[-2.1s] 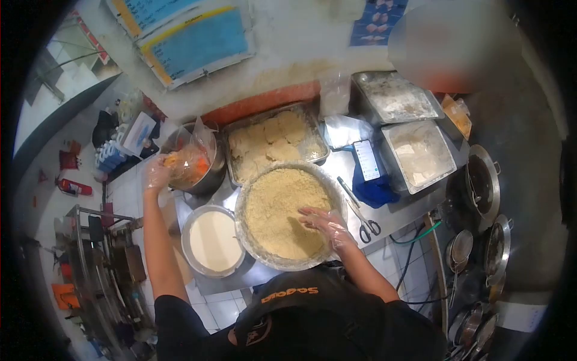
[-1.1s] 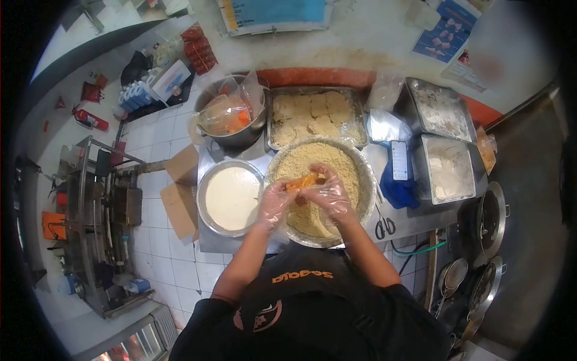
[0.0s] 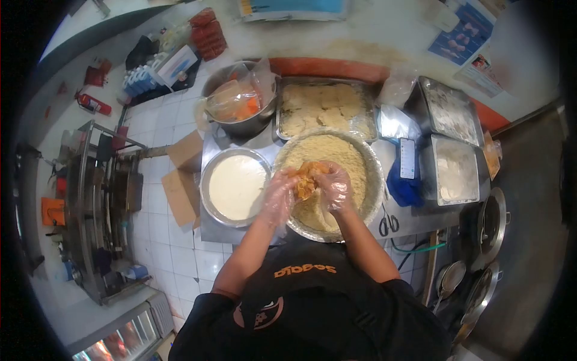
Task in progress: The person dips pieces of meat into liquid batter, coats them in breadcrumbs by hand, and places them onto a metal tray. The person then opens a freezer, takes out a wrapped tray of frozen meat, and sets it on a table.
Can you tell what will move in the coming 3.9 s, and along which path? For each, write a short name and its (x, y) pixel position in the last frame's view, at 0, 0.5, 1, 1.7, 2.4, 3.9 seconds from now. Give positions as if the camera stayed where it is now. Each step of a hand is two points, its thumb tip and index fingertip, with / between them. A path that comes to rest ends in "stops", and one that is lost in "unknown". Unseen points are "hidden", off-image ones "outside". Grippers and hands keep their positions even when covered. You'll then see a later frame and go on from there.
marinated meat piece: (308, 179) (252, 190) (239, 178) (234, 190) (213, 181) (330, 166)
left hand: (296, 179)/(295, 169) (242, 189)/(240, 182) (181, 216)/(178, 214) (184, 228)/(182, 225) (188, 226)/(186, 224) (324, 202)/(317, 201)
right hand: (312, 174)/(312, 168) (263, 185)/(263, 180) (244, 174)/(244, 172) (237, 177)/(241, 174) (206, 178)/(211, 178) (334, 194)/(337, 189)

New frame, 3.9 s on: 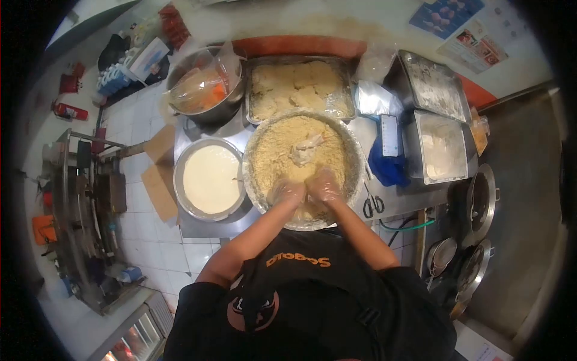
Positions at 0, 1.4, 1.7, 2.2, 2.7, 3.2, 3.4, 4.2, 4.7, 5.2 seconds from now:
marinated meat piece: (306, 149) hidden hidden hidden hidden hidden hidden (304, 164) (297, 155) (297, 155)
left hand: (303, 187)/(296, 186) (290, 176)/(290, 154) (293, 198)/(290, 195) (301, 171)/(307, 148) (296, 159)/(302, 142) (297, 175)/(303, 157) (288, 172)/(295, 154) (279, 183)/(266, 166) (296, 191)/(294, 188) (294, 196)/(290, 186)
right hand: (311, 178)/(315, 173) (312, 158)/(321, 133) (310, 184)/(314, 172) (310, 163)/(318, 135) (304, 167)/(309, 135) (305, 166)/(309, 144) (306, 167)/(307, 165) (307, 164)/(312, 156) (307, 183)/(307, 185) (305, 184)/(305, 184)

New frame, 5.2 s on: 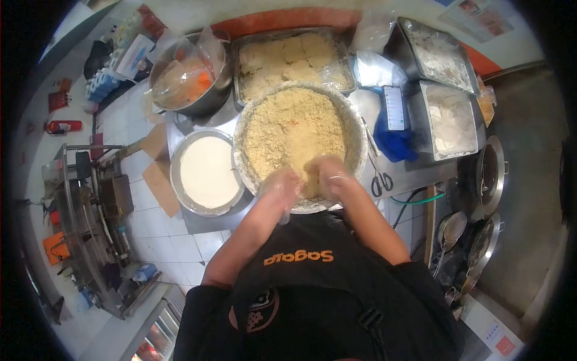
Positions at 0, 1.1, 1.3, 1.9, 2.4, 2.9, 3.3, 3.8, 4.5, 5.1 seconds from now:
marinated meat piece: (296, 135) hidden hidden hidden hidden (304, 150) (305, 145) (318, 117) (324, 74) (318, 77)
left hand: (296, 181)/(292, 170) (269, 171)/(268, 148) (267, 176)/(267, 154) (269, 175)/(269, 155) (272, 172)/(271, 151) (266, 173)/(266, 151) (261, 178)/(264, 156) (263, 178)/(268, 155) (298, 188)/(312, 174) (299, 173)/(309, 158)
right hand: (307, 169)/(307, 167) (276, 125)/(299, 103) (275, 125)/(298, 103) (281, 114)/(306, 97) (299, 118)/(319, 103) (301, 149)/(315, 135) (303, 143)/(304, 138) (316, 119)/(317, 101) (331, 63)/(333, 57) (322, 59)/(324, 57)

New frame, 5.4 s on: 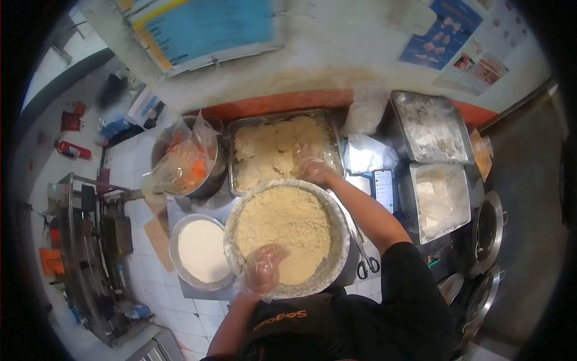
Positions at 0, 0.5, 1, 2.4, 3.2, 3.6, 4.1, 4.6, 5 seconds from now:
marinated meat piece: hidden hidden hidden (175, 171) (230, 220) (260, 250) (210, 259) (192, 245) (206, 254)
left hand: (273, 266)/(283, 253) (159, 175)/(158, 165) (198, 159)/(193, 153) (160, 168)/(150, 161) (207, 216)/(206, 204) (247, 247)/(248, 247) (196, 265)/(198, 263) (191, 249)/(191, 245) (207, 254)/(206, 254)
right hand: (296, 174)/(296, 152) (311, 190)/(308, 173) (330, 240)/(326, 224) (315, 245)/(311, 233) (272, 251)/(271, 221) (264, 255)/(263, 243) (222, 267)/(219, 253) (210, 255)/(203, 240) (235, 264)/(230, 248)

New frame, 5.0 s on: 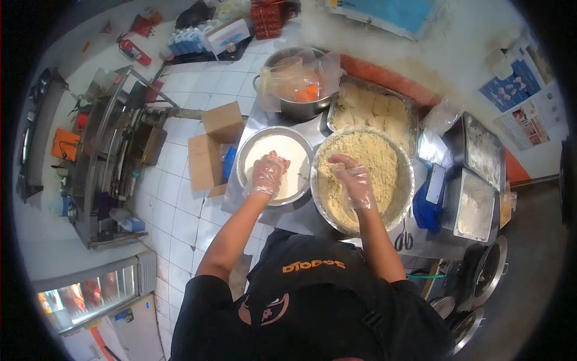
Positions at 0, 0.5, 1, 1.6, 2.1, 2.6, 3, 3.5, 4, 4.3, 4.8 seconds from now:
marinated meat piece: (280, 168) (275, 163) (273, 158) (275, 149) (279, 155) (364, 171) (370, 171) hidden hidden hidden hidden
left hand: (284, 167)/(281, 167) (278, 153)/(269, 153) (275, 150)/(267, 149) (261, 147)/(262, 147) (271, 155)/(270, 153) (356, 168)/(358, 164) (354, 168)/(352, 147) (367, 153)/(366, 135) (355, 165)/(361, 150) (341, 192)/(340, 175) (349, 202)/(344, 196)
right hand: (336, 172)/(333, 158) (350, 170)/(347, 159) (357, 174)/(354, 164) (362, 180)/(360, 167) (368, 188)/(366, 174) (402, 199)/(404, 186) (399, 190)/(401, 182) (376, 149)/(384, 154) (385, 167)/(385, 157) (367, 196)/(371, 194) (366, 204)/(365, 207)

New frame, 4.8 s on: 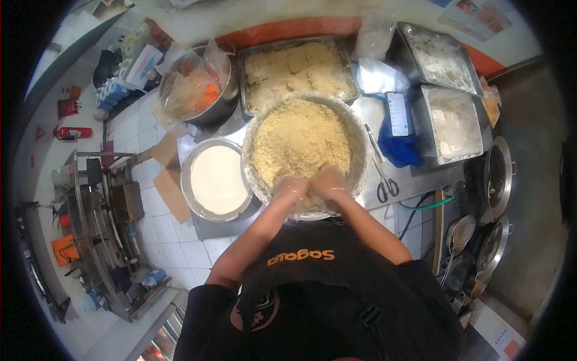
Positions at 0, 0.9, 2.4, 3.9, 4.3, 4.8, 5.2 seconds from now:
marinated meat piece: hidden hidden hidden (335, 149) (305, 145) (305, 145) hidden
left hand: (302, 182)/(296, 176) (296, 153)/(306, 133) (301, 158)/(307, 139) (274, 178)/(263, 147) (298, 179)/(293, 176) (290, 183)/(292, 185) (303, 179)/(297, 159)
right hand: (321, 176)/(321, 179) (297, 164)/(305, 133) (302, 184)/(303, 150) (322, 139)/(338, 137) (312, 169)/(318, 164) (326, 165)/(325, 168) (317, 174)/(317, 163)

